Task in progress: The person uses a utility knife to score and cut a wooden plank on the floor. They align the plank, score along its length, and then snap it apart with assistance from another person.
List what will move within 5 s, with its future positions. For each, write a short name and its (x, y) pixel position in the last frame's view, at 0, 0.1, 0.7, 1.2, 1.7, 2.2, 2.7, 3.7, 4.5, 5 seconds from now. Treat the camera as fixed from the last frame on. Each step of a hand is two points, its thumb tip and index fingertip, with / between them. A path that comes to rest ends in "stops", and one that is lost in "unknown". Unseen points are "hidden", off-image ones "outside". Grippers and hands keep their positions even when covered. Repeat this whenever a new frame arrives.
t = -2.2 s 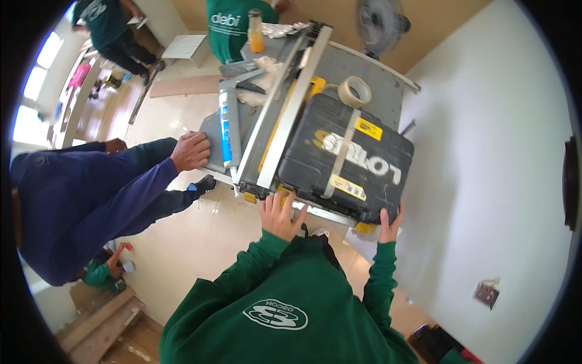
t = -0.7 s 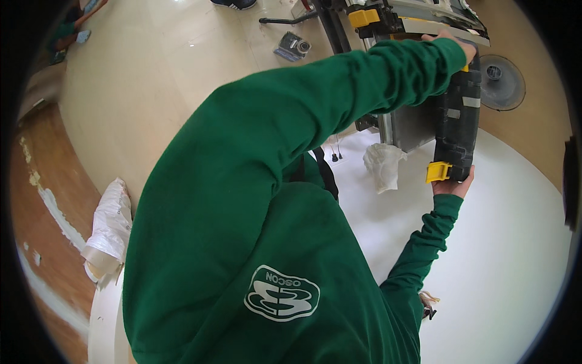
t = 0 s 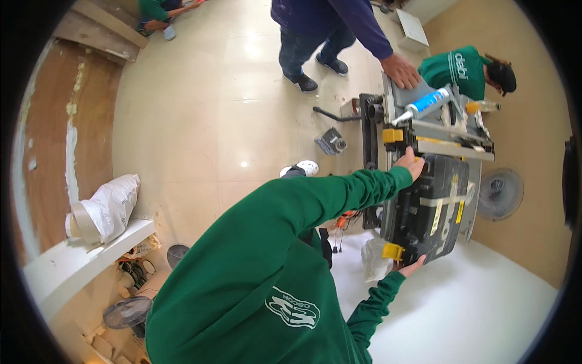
black tool case with yellow latches: (436, 207) (435, 207) (431, 207) (429, 208) (431, 210) (433, 224) (433, 224) hidden hidden hidden
left hand: (420, 160)/(409, 153) (417, 159)/(407, 155) (419, 155)/(403, 158) (419, 162)/(404, 162) (408, 150)/(395, 145) (409, 140)/(393, 144) (331, 282)/(315, 272) (294, 354)/(290, 346) (349, 355)/(350, 351) (370, 346)/(372, 345)
right hand: (423, 256)/(418, 253) (420, 254)/(416, 251) (417, 251)/(414, 250) (409, 255)/(410, 258) (380, 269)/(391, 279) (254, 231)/(252, 232) (222, 206)/(219, 205) (247, 319)/(247, 317) (296, 352)/(297, 350) (311, 338)/(306, 337)

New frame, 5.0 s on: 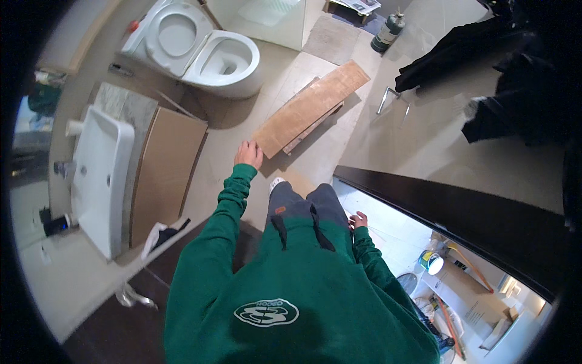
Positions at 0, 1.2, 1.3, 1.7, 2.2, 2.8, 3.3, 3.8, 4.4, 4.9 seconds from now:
left hand: (259, 150)/(255, 146) (354, 169)/(366, 147) (365, 189)/(377, 162) (383, 189)/(379, 169) (367, 172)/(372, 155) (370, 175)/(375, 153) (373, 171)/(372, 146) unknown
right hand: (351, 217)/(358, 212) (373, 197)/(372, 196) (370, 194)/(368, 190) (368, 178)/(367, 175) (366, 173)/(368, 172) (363, 170)/(364, 169) (360, 168)/(362, 167) (357, 167)/(361, 167) (359, 177)/(360, 177) (359, 184)/(359, 185)

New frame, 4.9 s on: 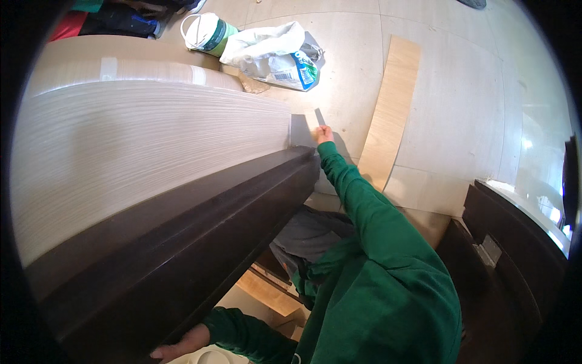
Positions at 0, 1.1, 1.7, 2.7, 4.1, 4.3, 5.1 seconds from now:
small light wood strip: (312, 126) (290, 127) (289, 127) (290, 127) (290, 129) (290, 127) (339, 296)
right hand: (316, 128)/(319, 126) (288, 138)/(287, 132) (285, 137)/(286, 132) (289, 124)/(287, 121) (288, 129)/(287, 128) (289, 125)/(288, 123) (338, 290)/(329, 287)

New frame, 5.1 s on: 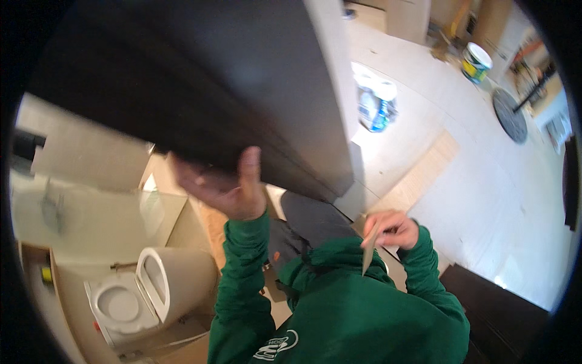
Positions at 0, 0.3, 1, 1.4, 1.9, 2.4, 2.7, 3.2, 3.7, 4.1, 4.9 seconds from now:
small light wood strip: (370, 248) (257, 235) (258, 224) (255, 219) (239, 201) (263, 219) (269, 210) (252, 228) (244, 230) stops
long brown plywood plank: (215, 227) (215, 227) (215, 227) (215, 227) (215, 227) (215, 227) (215, 227) (231, 238) (231, 246) stops
left hand: (241, 151)/(172, 146) (184, 229)/(175, 225) (256, 253)/(228, 248) (256, 252)/(227, 248) (257, 252)/(228, 248) (254, 252)/(226, 249) (231, 263)/(218, 265) (229, 278)/(231, 284) stops
right hand: (375, 238)/(367, 234) (263, 229)/(261, 225) (259, 221)/(261, 216) (253, 216)/(252, 200) (245, 205)/(242, 190) (255, 211)/(255, 197) (273, 213)/(275, 202) (251, 237)/(255, 220) (248, 234)/(238, 213) (249, 237)/(241, 219) (250, 237)/(238, 219)

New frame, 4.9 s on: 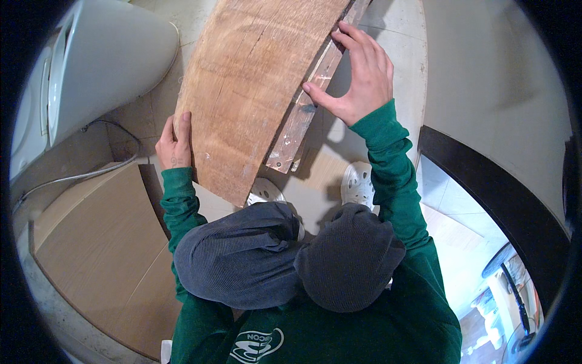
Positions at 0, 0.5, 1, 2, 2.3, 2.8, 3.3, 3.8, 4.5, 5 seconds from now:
small light wood strip: (320, 60) (321, 59) (321, 59) (323, 56) (332, 45) (332, 42) (327, 43) stops
long brown plywood plank: (252, 64) (254, 63) (253, 62) (259, 49) (259, 46) (260, 48) (258, 53) (256, 60) stops
left hand: (186, 113)/(180, 115) (187, 113)/(179, 115) (187, 113)/(178, 114) (182, 119)/(177, 119) (181, 132)/(175, 131) (184, 145)/(180, 154) (183, 153)/(178, 154) stops
right hand: (314, 83)/(339, 34) (311, 84)/(334, 34) (310, 84)/(333, 34) (313, 85)/(333, 46) (321, 72)/(343, 36) (323, 69)/(343, 32) (318, 68)/(338, 31) (321, 71)/(342, 23) (315, 77)/(341, 24) (312, 79)/(337, 22)

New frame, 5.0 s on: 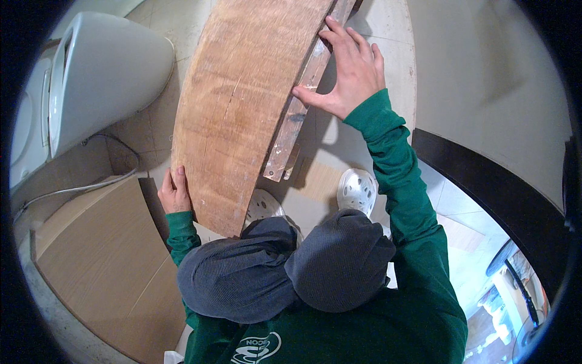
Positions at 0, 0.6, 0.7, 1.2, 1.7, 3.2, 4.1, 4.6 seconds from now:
small light wood strip: (309, 56) (309, 57) (309, 56) (309, 56) (310, 58) (307, 64) (308, 73) (310, 63)
long brown plywood plank: (246, 75) (245, 75) (246, 74) (245, 74) (245, 73) (253, 69) (259, 46) (258, 61)
left hand: (179, 167)/(176, 167) (180, 167)/(177, 168) (180, 167)/(177, 168) (180, 167)/(175, 168) (179, 167)/(173, 167) (228, 136)/(187, 98) (252, 139)/(207, 86) (272, 149)/(229, 81)

